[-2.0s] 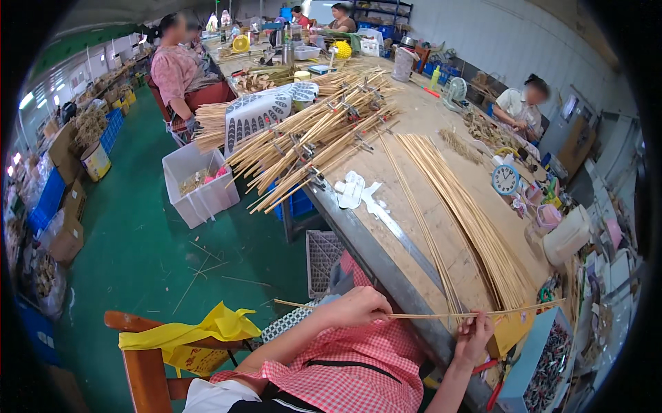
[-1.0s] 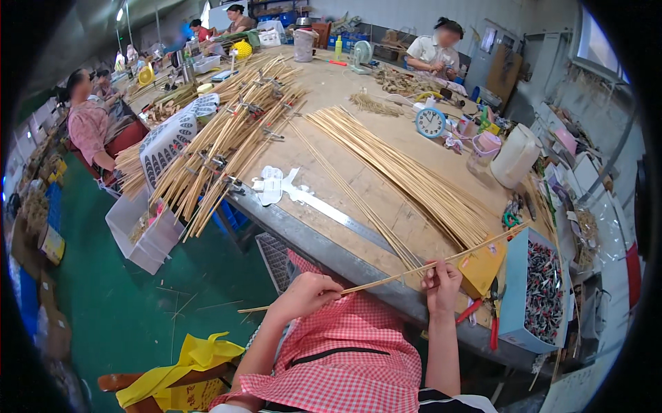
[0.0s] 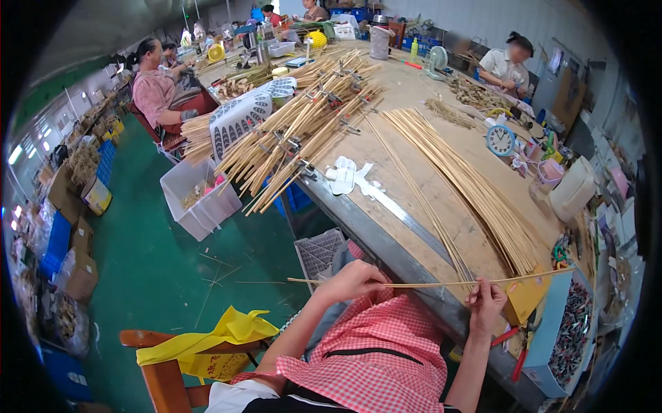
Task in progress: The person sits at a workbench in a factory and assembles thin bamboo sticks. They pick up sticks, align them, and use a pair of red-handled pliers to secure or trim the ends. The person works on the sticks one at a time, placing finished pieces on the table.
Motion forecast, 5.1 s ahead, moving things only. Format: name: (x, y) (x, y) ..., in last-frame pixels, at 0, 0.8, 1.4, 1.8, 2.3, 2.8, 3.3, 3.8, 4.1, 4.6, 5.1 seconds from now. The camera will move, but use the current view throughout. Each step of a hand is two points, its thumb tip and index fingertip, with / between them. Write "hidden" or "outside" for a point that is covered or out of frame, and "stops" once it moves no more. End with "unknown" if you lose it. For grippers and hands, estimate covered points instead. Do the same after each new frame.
bundle of thin bamboo sticks: (434, 285) (428, 283) (427, 282) (421, 284) (450, 280) (440, 282) (417, 297) (416, 297) (398, 284) (398, 291) (403, 306)
left hand: (382, 288)/(386, 282) (383, 284)/(385, 279) (380, 284)/(383, 277) (376, 286)/(382, 280) (374, 283)/(379, 277) (370, 277)/(376, 269) (402, 305)/(408, 295) (399, 303)/(404, 295) (341, 242)/(346, 237) (398, 292)/(403, 282) (409, 310)/(411, 311)
right hand: (485, 280)/(478, 281) (489, 278)/(480, 281) (487, 278)/(478, 287) (484, 279)/(478, 289) (483, 278)/(475, 284) (477, 281)/(470, 280) (386, 305)/(383, 306) (433, 295)/(432, 288) (469, 285)/(462, 284) (437, 291)/(434, 293) (427, 309)/(423, 304)

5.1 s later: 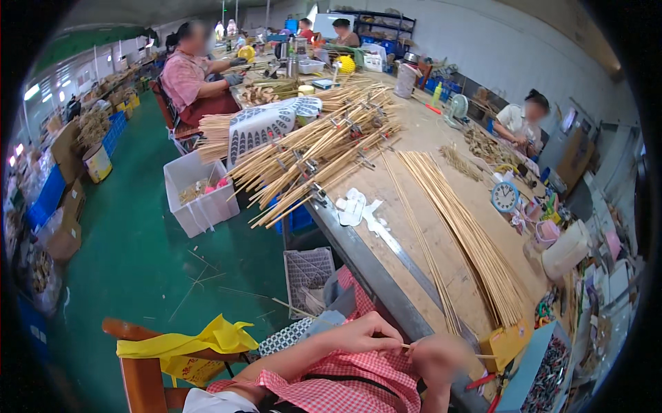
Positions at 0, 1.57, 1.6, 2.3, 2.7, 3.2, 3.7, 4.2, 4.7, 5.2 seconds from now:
bundle of thin bamboo sticks: (393, 343) (365, 319) (364, 319) (363, 314) (361, 311) (364, 314) (382, 313) (393, 312) (396, 311) (410, 335)
small metal clip: hidden hidden hidden hidden hidden hidden (435, 342) (404, 319) (400, 318) (373, 336)
left hand: (398, 347)/(399, 349) (391, 323)/(391, 325) (391, 323)/(391, 325) (389, 316)/(389, 320) (389, 318)/(392, 317) (389, 317)/(388, 318) (383, 314)/(385, 313) (388, 313)/(391, 314) (390, 312)/(391, 315) (379, 308)/(388, 305)
right hand: (415, 348)/(413, 343) (537, 394)/(542, 394) (538, 394)/(543, 394) (549, 398)/(555, 396) (559, 388)/(567, 386) (563, 390)/(569, 391) (440, 342)/(441, 328) (415, 326)/(409, 316) (406, 325)/(403, 313) (472, 334)/(465, 332)

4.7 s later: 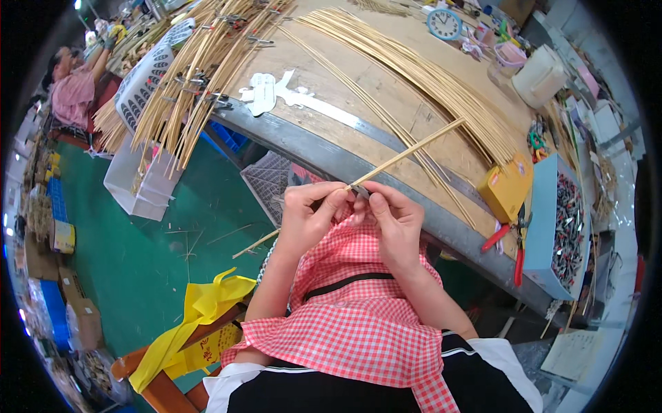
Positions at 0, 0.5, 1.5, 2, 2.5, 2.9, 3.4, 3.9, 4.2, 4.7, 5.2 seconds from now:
bundle of thin bamboo sticks: (354, 184) (388, 206) (234, 173) (162, 69) hidden hidden hidden hidden hidden hidden hidden
bundle of thin bamboo sticks: hidden hidden hidden hidden hidden hidden hidden (423, 61) (419, 63) (430, 56) (229, 148)
small metal clip: (360, 192) (337, 228) hidden hidden hidden hidden hidden hidden hidden hidden hidden
left hand: (345, 190)/(349, 192) (329, 189)/(341, 181) (227, 180)/(224, 175) (135, 116)/(124, 107) (289, 174)/(291, 165) (345, 197)/(350, 184) (335, 192)/(339, 185) (331, 188)/(332, 180) (332, 187)/(335, 179) (333, 186)/(337, 177) (171, 172)/(186, 141)
right hand: (370, 199)/(361, 185) (462, 185)/(452, 183) (557, 200)/(551, 188) (539, 185)/(533, 176) (498, 168)/(491, 164) (443, 161)/(448, 153) (481, 137)/(483, 135) (485, 146)/(492, 144) (490, 145)/(497, 146) (506, 138)/(506, 147) (399, 218)/(403, 226)

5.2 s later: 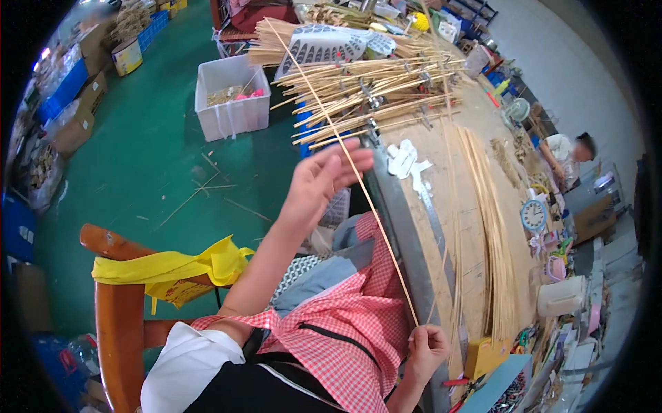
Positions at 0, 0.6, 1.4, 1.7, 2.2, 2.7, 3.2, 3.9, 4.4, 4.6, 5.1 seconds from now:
bundle of thin bamboo sticks: (357, 173) (334, 188) (351, 195) (346, 218) (352, 222) (365, 220) (366, 200) (357, 194) (372, 199) (375, 198) (498, 272)
left hand: (336, 154)/(357, 143) (316, 149)/(327, 147) (345, 172)/(357, 170) (327, 165)/(341, 165) (342, 176)/(354, 178) (361, 192)/(370, 193) (356, 181)/(368, 183) (348, 176)/(360, 176) (368, 193)/(378, 195) (374, 199)/(384, 199) (462, 291)/(471, 281)
right hand: (422, 326)/(419, 332) (423, 334)/(423, 334) (403, 336)/(404, 337) (429, 329)/(430, 326) (464, 305)/(464, 306) (482, 322)/(483, 319) (419, 328)/(423, 322) (401, 334)/(404, 327) (388, 296)/(392, 291) (387, 296)/(390, 294) (498, 274)/(500, 269)

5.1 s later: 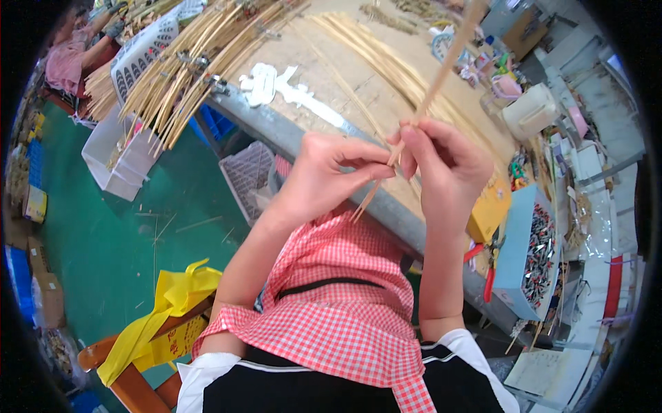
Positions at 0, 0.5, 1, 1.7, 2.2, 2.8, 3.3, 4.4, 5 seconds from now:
bundle of thin bamboo sticks: (412, 126) (451, 100) (439, 120) (452, 113) (360, 69) (372, 68) (371, 58) (393, 127) (412, 145)
small metal clip: hidden hidden hidden hidden hidden hidden hidden (344, 183) (344, 197)
left hand: (385, 172)/(388, 154) (394, 157)/(400, 147) (380, 167)/(384, 156) (368, 155)/(373, 145) (286, 155)/(292, 155) (288, 164)/(295, 165) (288, 158)/(295, 159) (323, 185)/(328, 180) (329, 192)/(330, 193)
right hand: (409, 129)/(406, 121) (424, 129)/(422, 123) (405, 148)/(403, 141) (389, 136)/(381, 139) (536, 232)/(537, 232) (532, 241)/(534, 241) (547, 230)/(544, 223) (349, 190)/(344, 175) (373, 185)/(369, 168)

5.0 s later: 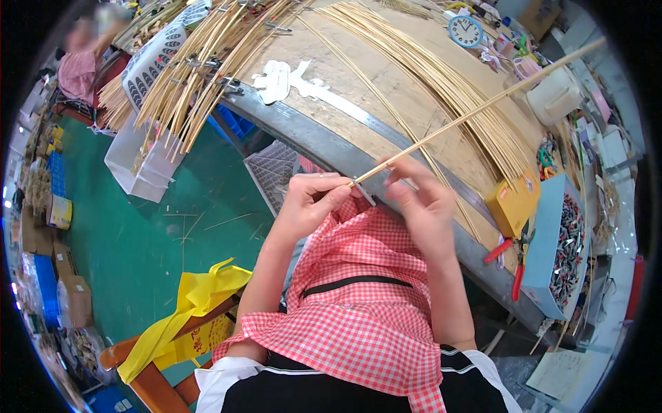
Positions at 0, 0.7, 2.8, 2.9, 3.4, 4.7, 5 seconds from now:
bundle of thin bamboo sticks: (434, 135) (450, 164) (380, 103) (370, 108) (175, 141) (398, 140) (409, 155)
small metal clip: (365, 194) (307, 225) hidden hidden (240, 244) (261, 238) hidden
left hand: (349, 190)/(351, 190) (303, 181)/(309, 160) (312, 176)/(312, 188) (310, 176)/(311, 186) (181, 156)/(195, 155) (335, 180)/(340, 180) (349, 187)/(353, 185)
right hand: (394, 181)/(389, 163) (382, 188)/(376, 183) (550, 240)/(551, 235) (547, 241)/(549, 236) (552, 250)/(557, 241) (380, 196)/(373, 180) (377, 201)/(372, 184)

